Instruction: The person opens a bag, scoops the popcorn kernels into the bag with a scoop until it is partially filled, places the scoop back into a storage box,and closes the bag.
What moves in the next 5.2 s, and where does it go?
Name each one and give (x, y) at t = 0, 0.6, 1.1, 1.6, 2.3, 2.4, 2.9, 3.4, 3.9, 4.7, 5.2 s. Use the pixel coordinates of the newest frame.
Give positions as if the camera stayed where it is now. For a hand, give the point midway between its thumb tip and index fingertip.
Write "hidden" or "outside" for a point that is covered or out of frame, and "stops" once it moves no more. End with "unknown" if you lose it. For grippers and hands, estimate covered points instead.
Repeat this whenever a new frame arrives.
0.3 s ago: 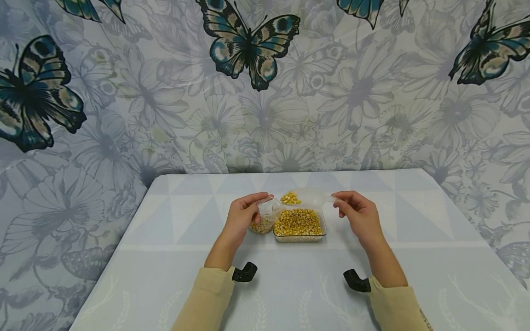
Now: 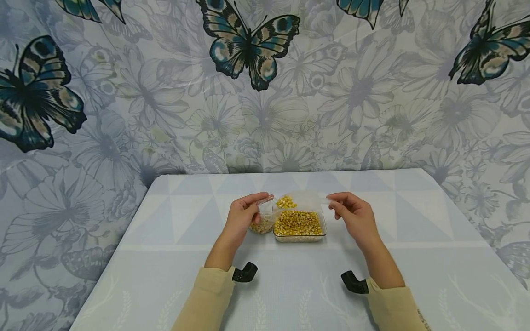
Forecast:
translucent plastic scoop: (302, 200) (299, 200) (297, 202) (297, 203) (296, 203) (296, 203) (296, 203) (302, 200) (309, 198) (314, 205) (314, 209)

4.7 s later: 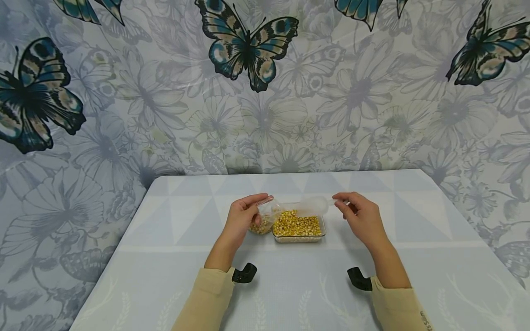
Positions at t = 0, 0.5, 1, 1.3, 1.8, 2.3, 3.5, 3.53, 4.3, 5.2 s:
translucent plastic scoop: (313, 206) (313, 210) (310, 212) (309, 213) (308, 214) stops
right hand: (337, 202) (334, 204) (331, 207) (330, 209) (328, 211) (324, 214) (321, 216) (322, 215) (324, 215) (326, 213)

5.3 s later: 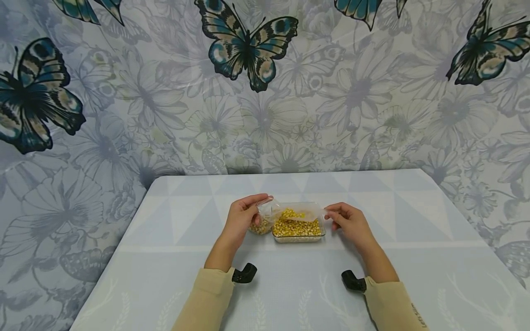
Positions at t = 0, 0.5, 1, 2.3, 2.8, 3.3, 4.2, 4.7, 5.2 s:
translucent plastic scoop: (306, 215) (306, 210) (307, 204) (302, 201) (300, 202) (298, 203) (297, 204) (297, 204) (301, 202)
right hand: (327, 212) (330, 209) (333, 205) (329, 202) (327, 203) (325, 203) (324, 201) (324, 201) (330, 199)

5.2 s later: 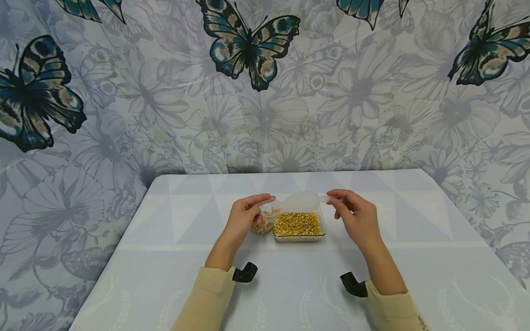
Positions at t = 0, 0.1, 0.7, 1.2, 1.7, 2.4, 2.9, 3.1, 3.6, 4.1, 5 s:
translucent plastic scoop: (302, 201) (304, 201) (311, 202) (315, 209) (316, 213) (311, 214) (309, 216) (308, 217) (305, 217) stops
right hand: (331, 198) (332, 198) (338, 197) (338, 201) (337, 203) (332, 209) (329, 211) (328, 213) (325, 216) (321, 217) (319, 217)

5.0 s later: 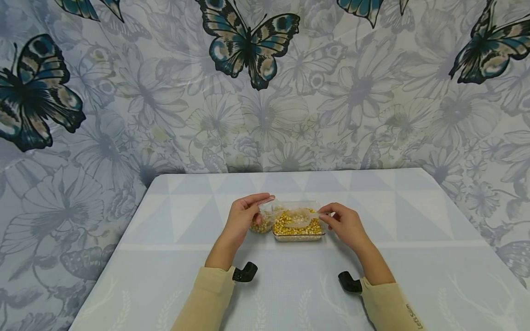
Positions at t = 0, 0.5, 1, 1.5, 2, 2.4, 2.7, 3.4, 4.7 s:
translucent plastic scoop: (301, 218) (303, 218) (303, 218) (304, 217) (305, 216) (306, 214) (306, 212) (309, 205) (303, 201)
right hand: (319, 216) (323, 214) (324, 213) (326, 213) (327, 211) (329, 209) (330, 209) (334, 204) (330, 199)

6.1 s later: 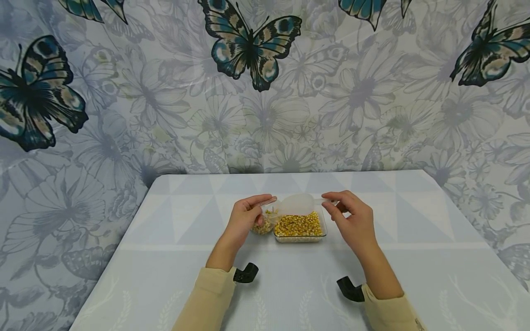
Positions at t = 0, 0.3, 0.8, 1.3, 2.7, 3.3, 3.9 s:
translucent plastic scoop: (297, 204) (298, 204) (305, 201) (311, 200) (308, 214) (302, 218) (302, 219)
right hand: (324, 202) (325, 201) (333, 198) (340, 197) (329, 208) (320, 216) (320, 216)

